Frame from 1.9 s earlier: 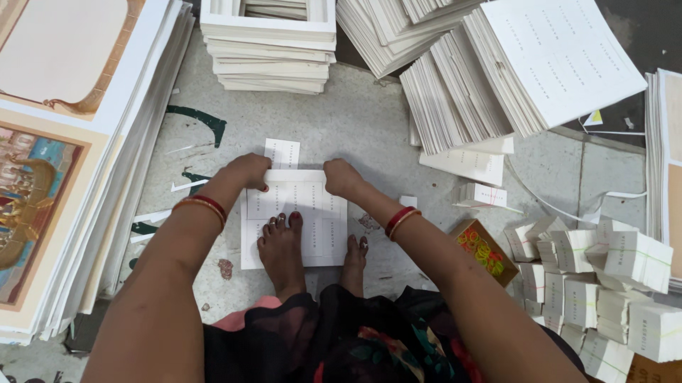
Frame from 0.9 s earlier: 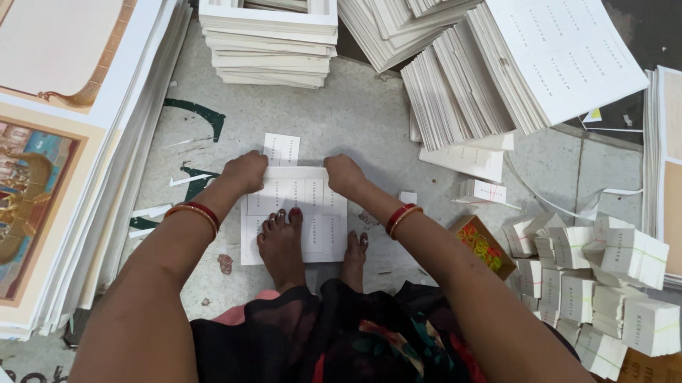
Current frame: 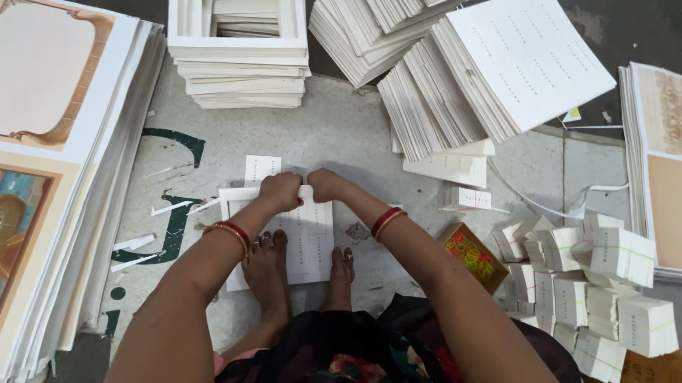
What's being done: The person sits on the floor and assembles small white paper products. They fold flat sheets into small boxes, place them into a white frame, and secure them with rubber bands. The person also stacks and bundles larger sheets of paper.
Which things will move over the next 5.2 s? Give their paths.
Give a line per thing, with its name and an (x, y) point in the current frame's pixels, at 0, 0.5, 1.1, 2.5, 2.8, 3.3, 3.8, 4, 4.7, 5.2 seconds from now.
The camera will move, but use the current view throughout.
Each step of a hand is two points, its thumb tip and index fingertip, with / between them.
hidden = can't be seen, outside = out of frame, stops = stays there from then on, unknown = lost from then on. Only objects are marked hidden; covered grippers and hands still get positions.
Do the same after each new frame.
stack of white die-cut paper sheet frames: (305, 202) (307, 204) (308, 203) (261, 201) (260, 204) (257, 197) (255, 208) (253, 206) (255, 204) (259, 203)
left hand: (300, 204)/(297, 191) (312, 206)/(300, 191) (313, 205)/(301, 192) (247, 207)/(249, 186) (252, 207)/(254, 187) (249, 209)/(252, 189) (252, 207)/(242, 190) (249, 207)/(242, 188) (259, 212)/(238, 208) (257, 210)/(237, 205)
right hand: (318, 199)/(313, 191) (321, 203)/(318, 192) (317, 200)/(318, 185) (262, 205)/(265, 189) (275, 196)/(270, 188) (255, 207)/(267, 188) (251, 211)/(267, 197) (250, 209)/(267, 195) (254, 212)/(264, 194) (240, 208)/(260, 192)

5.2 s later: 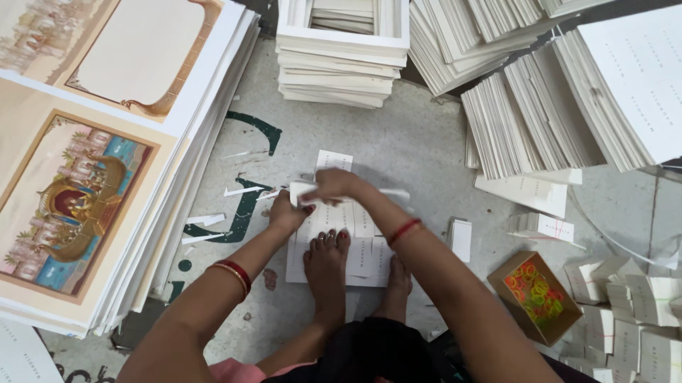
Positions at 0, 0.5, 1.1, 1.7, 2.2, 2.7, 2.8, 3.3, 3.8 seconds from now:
stack of white die-cut paper sheet frames: (318, 200) (359, 203) (360, 197) (363, 194) (359, 194) (365, 204) (369, 200) (349, 203) (358, 192)
left hand: (313, 206)/(294, 199) (304, 202)/(295, 193) (302, 199)/(295, 192) (307, 208)/(299, 195) (308, 206)/(296, 194) (310, 216)/(292, 190) (310, 219)/(296, 197) (328, 207)/(335, 192) (327, 197)/(335, 189)
right hand: (302, 202)/(321, 189) (300, 208)/(309, 189) (301, 201)/(317, 183) (306, 202)/(309, 181) (309, 198)/(316, 183) (312, 222)/(317, 203) (322, 219)/(322, 201) (352, 212)/(353, 193) (349, 234)/(337, 222)

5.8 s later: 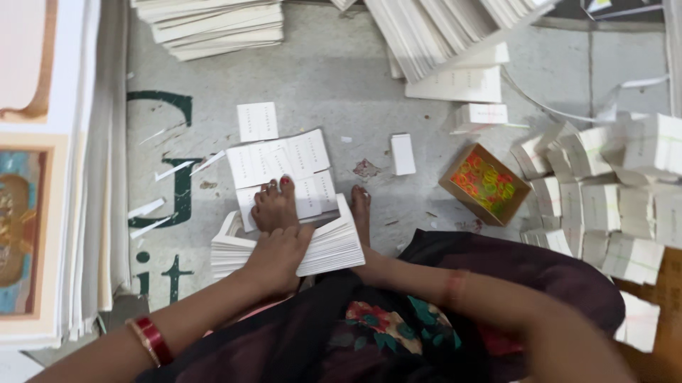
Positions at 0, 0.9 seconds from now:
right hand: (341, 247)/(326, 223) (274, 195)/(257, 190)

